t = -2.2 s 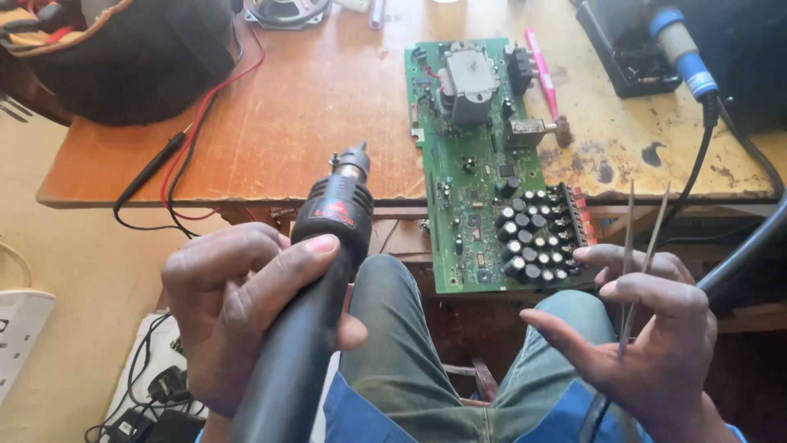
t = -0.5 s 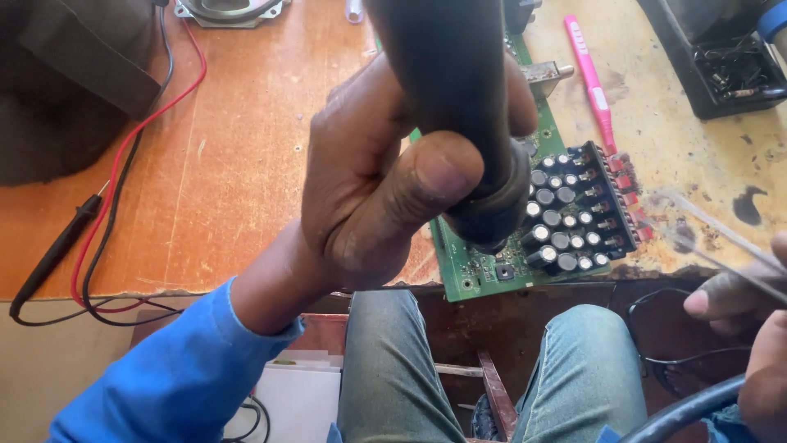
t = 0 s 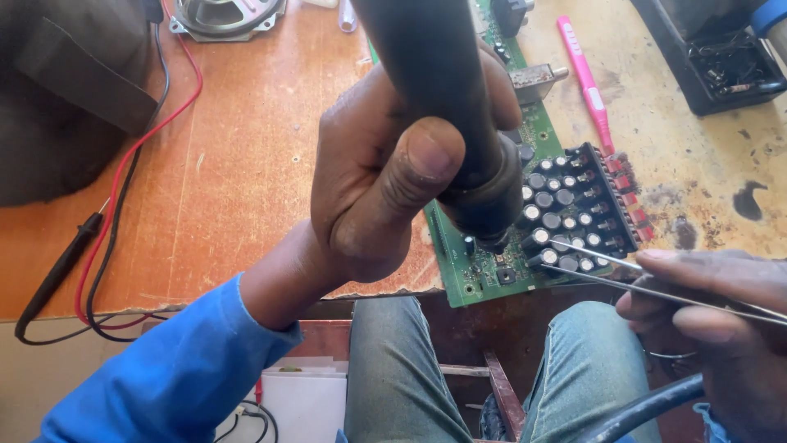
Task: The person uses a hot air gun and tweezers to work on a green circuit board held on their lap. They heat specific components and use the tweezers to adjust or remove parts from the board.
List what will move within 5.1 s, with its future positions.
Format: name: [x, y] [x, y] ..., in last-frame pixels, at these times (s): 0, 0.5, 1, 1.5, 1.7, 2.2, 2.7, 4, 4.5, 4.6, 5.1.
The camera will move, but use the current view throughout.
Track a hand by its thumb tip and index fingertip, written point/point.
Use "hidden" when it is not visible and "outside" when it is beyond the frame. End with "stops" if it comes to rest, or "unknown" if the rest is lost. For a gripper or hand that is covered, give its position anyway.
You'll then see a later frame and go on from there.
black hot air gun: [460, 135] [445, 126] [447, 128] [445, 122] [444, 120] [437, 124] [440, 126] [435, 128] stops
metal tweezers: [664, 283] [642, 269] [631, 255] [630, 239] [633, 238] [631, 241] [629, 249] [623, 250] [619, 237] [618, 235] [616, 231]
left hand: [437, 143]/[504, 115] [413, 108]/[482, 101] [418, 105]/[481, 99] [413, 101]/[483, 97] [404, 94]/[478, 95] [395, 97]/[480, 95] [399, 102]/[481, 98] [390, 104]/[477, 102] [385, 103]/[475, 100] stops
right hand: [686, 303]/[651, 251] [642, 284]/[618, 246] [609, 274]/[585, 238] [594, 256]/[598, 222] [586, 257]/[587, 221] [581, 265]/[576, 223] [581, 272]/[578, 233] [582, 271]/[575, 236] [583, 258]/[579, 220] [583, 257]/[578, 222] [582, 250]/[582, 219]

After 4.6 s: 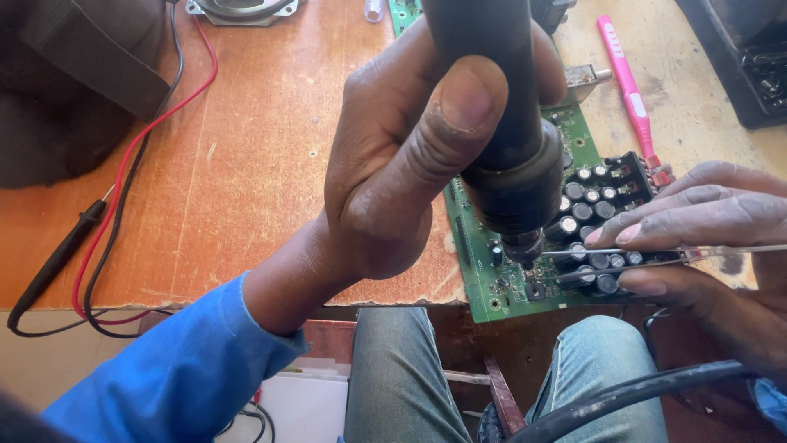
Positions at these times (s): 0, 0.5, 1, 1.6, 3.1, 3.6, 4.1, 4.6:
left hand: [472, 88]/[543, 95] [470, 83]/[540, 93] [465, 88]/[537, 89] [477, 90]/[533, 84] [487, 113]/[522, 84] [488, 115]/[517, 87] [494, 110]/[518, 79] [492, 112]/[513, 79]
right hand: [627, 276]/[623, 237] [625, 268]/[625, 233] [625, 268]/[624, 232] [629, 263]/[628, 240] [631, 269]/[624, 246] [628, 264]/[631, 244] [636, 272]/[635, 241] [641, 288]/[633, 249]

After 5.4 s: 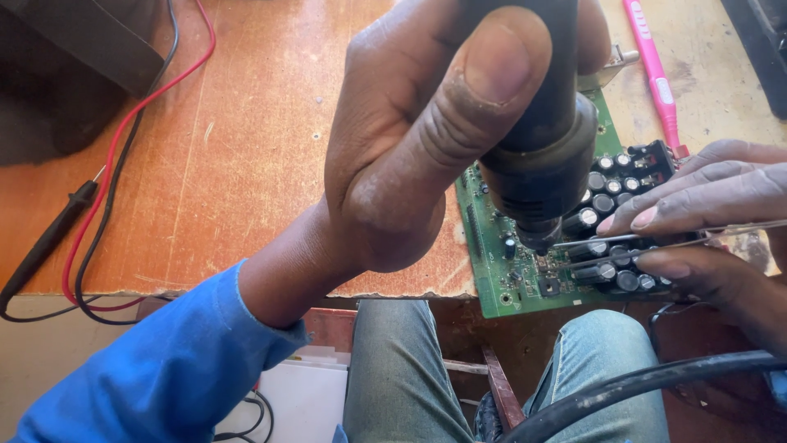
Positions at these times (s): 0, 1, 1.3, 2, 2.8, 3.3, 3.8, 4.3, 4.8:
black hot air gun: [539, 113] [530, 135] [487, 136] outside hidden hidden [465, 410] [460, 396] [475, 387]
metal tweezers: [682, 237] [683, 228] [689, 227] [404, 177] [715, 142] outside outside [775, 225] [761, 239]
green circuit board: [603, 138] [603, 138] [603, 138] [603, 138] [603, 138] [603, 138] [603, 138] [600, 173] [565, 168]
left hand: [520, 83]/[537, 48] [507, 109]/[523, 63] [461, 136]/[487, 81] outside/[94, 272] unknown
right hand: [647, 258]/[639, 237] [647, 243]/[648, 219] [651, 241]/[651, 220] [378, 210]/[373, 177] [780, 157]/[740, 135] outside [668, 274]/[750, 222] [619, 294]/[735, 218] [635, 299]/[739, 234]

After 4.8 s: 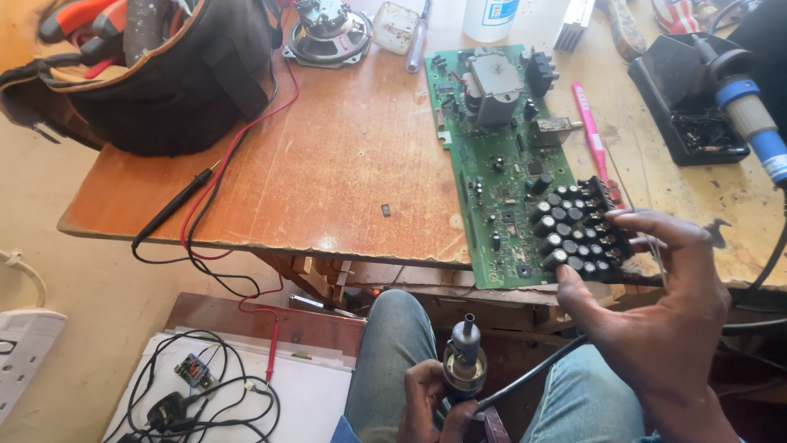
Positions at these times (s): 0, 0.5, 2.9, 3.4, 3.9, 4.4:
black hot air gun: [464, 369] [467, 369] [494, 323] [496, 321] [491, 331] [489, 347]
metal tweezers: [636, 221] [677, 252] hidden hidden [746, 340] [775, 377]
green circuit board: [512, 166] [536, 198] [545, 217] stops
left hand: [472, 400]/[447, 372] [469, 385]/[461, 354] [495, 339]/[498, 311] [494, 342]/[494, 310] [495, 355]/[501, 322] [505, 355]/[492, 312]
right hand: [569, 267]/[624, 219] [585, 317]/[656, 270] unknown

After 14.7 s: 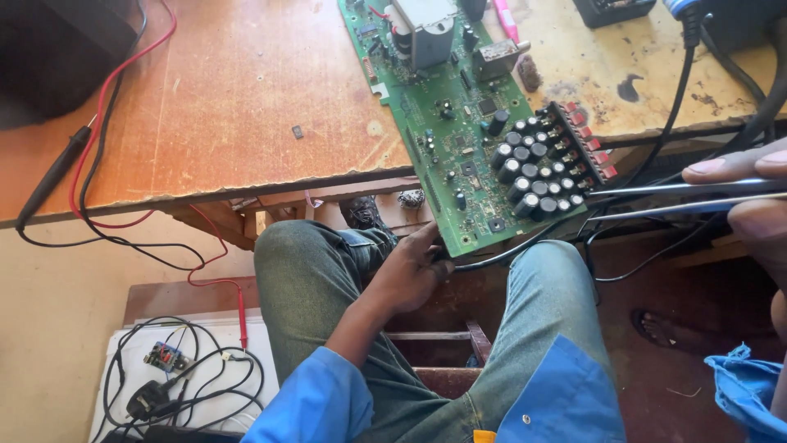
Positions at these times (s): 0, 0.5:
metal tweezers: [701, 198] [724, 196]
right hand: [775, 234]/[748, 177] [713, 200]/[737, 166]

